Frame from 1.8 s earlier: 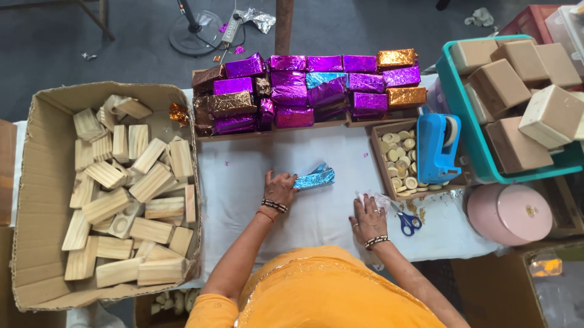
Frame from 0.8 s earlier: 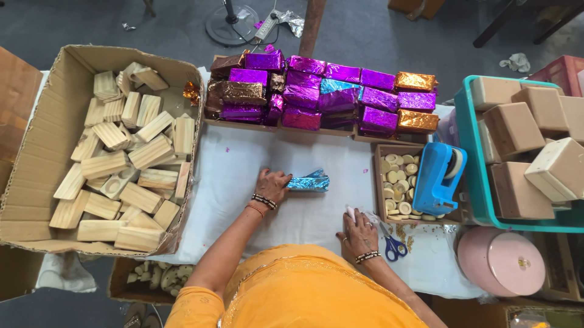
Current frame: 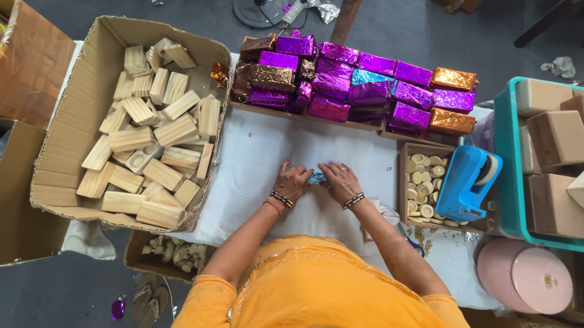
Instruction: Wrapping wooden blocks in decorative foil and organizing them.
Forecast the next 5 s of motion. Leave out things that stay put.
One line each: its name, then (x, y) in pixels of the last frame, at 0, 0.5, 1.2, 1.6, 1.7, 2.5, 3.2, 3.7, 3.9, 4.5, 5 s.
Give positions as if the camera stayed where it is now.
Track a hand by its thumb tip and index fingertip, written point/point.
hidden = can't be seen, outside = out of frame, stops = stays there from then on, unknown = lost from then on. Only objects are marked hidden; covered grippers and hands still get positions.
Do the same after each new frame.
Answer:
wooden block wrapped in blue foil: (321, 178) (325, 178) (326, 180) (318, 179) (319, 179) (327, 175) (295, 178) (307, 182) (315, 187) (339, 184) (350, 186)
left hand: (308, 183)/(312, 170) (308, 184)/(312, 170) (308, 185)/(312, 170) (304, 187)/(308, 172) (300, 187)/(303, 173) (330, 194)/(316, 172) (293, 175)/(294, 177) (304, 183)/(303, 184) (314, 188)/(311, 185) (309, 177)/(307, 174) (321, 180)/(319, 177)
right hand: (322, 182)/(322, 166) (329, 187)/(327, 176) (335, 192)/(338, 175) (322, 188)/(321, 171) (325, 188)/(325, 172) (335, 195)/(343, 178) (406, 178)/(405, 176) (359, 195)/(331, 199) (349, 195)/(331, 196) (355, 194)/(351, 191) (366, 195)/(363, 193)

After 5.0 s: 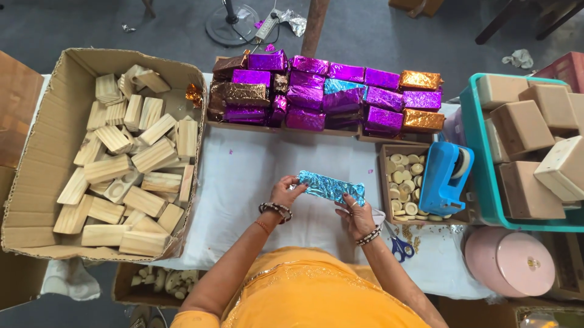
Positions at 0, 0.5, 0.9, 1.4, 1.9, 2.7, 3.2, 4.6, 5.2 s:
wooden block wrapped in blue foil: (331, 188) (331, 188) (320, 192) (319, 192) (315, 190) (313, 187) (312, 189) stops
left hand: (303, 184)/(301, 182) (280, 182)/(279, 181) (311, 201)/(311, 185) (311, 189)/(311, 188) (302, 192)/(299, 182) (308, 185)/(305, 178) (314, 192)/(303, 173) (312, 190)/(308, 183) (317, 197)/(311, 183)
right hand: (347, 195)/(345, 193) (344, 191)/(351, 182) (322, 196)/(331, 170) (319, 198)/(322, 172) (316, 196)/(321, 169) (328, 196)/(327, 183) (321, 194)/(326, 173) (318, 193)/(318, 186) (319, 197)/(316, 187)

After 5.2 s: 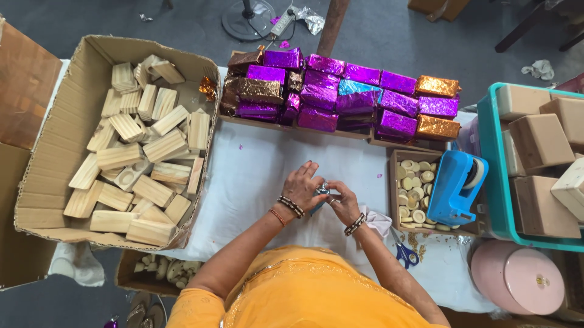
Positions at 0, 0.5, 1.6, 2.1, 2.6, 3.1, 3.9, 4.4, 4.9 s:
left hand: (326, 198)/(320, 184) (323, 193)/(319, 185) (316, 194)/(315, 190) (318, 190)/(318, 172) (315, 185)/(319, 183) (315, 191)/(320, 184) (314, 193)/(317, 188) (319, 190)/(316, 186) (319, 192)/(316, 184)
right hand: (328, 198)/(325, 188) (324, 200)/(330, 178) (325, 197)/(324, 188) (327, 190)/(326, 174) (327, 189)/(326, 183) (328, 193)/(327, 186) (325, 192)/(322, 187) (327, 193)/(324, 187) (326, 192)/(325, 178)

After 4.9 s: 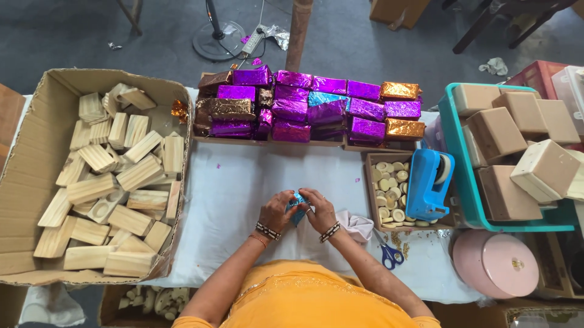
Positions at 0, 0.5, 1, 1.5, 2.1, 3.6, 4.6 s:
wooden block wrapped in blue foil: (297, 206) (296, 207) (299, 199) (305, 202) (297, 194) (295, 212) (280, 214)
left hand: (296, 205)/(292, 197) (300, 208)/(297, 189) (297, 198)/(287, 179) (305, 194)/(293, 175) (299, 191)/(291, 174) (300, 202)/(292, 193) (279, 199)/(279, 199)
right hand: (302, 204)/(300, 191) (304, 206)/(300, 192) (306, 205)/(310, 183) (309, 197)/(310, 179) (306, 194)/(309, 174) (305, 198)/(306, 187) (442, 193)/(442, 196)

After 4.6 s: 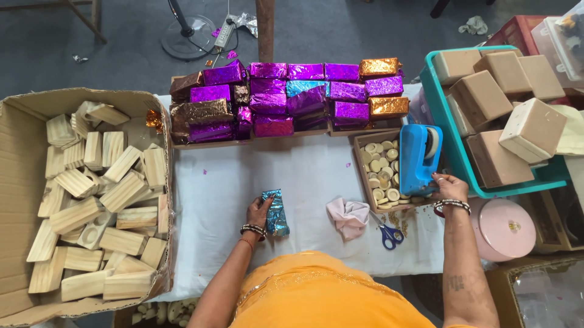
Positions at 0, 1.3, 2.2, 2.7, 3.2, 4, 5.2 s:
wooden block wrapped in blue foil: (275, 212) (273, 212) (275, 211) (276, 207) (276, 208) (275, 208) (277, 184)
left hand: (271, 198)/(272, 198) (270, 197)/(269, 197) (272, 196)/(270, 195) (278, 197)/(266, 191) (278, 201)/(265, 191) (278, 200)/(263, 191) (256, 189)/(257, 188)
right hand: (434, 172)/(434, 175) (428, 190)/(430, 191) (430, 197)/(435, 198) (301, 192)/(301, 190) (284, 195)/(285, 195) (278, 197)/(287, 195) (280, 209)/(281, 197)

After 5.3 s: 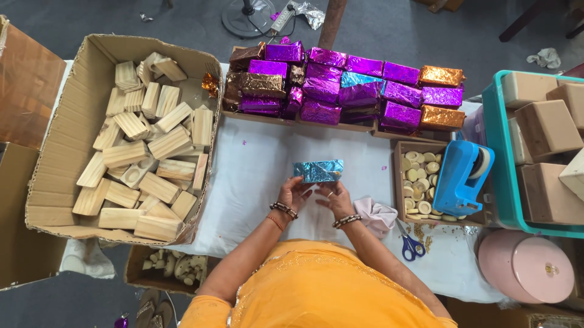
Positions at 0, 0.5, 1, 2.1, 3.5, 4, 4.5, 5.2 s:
wooden block wrapped in blue foil: (318, 171) (322, 180) (322, 186) (320, 193) stops
left hand: (299, 176)/(299, 174) (321, 200)/(303, 167) (328, 197)/(322, 187) (322, 186)/(318, 172) (315, 213)/(313, 176) (318, 194)/(313, 180) (315, 194)/(313, 183) (319, 194)/(320, 178)
right hand: (321, 187)/(322, 180) (326, 193)/(331, 177) (324, 199)/(330, 182) (325, 203)/(328, 186) (323, 203)/(327, 184) (329, 200)/(334, 179) (330, 193)/(328, 185) (327, 194)/(326, 184)

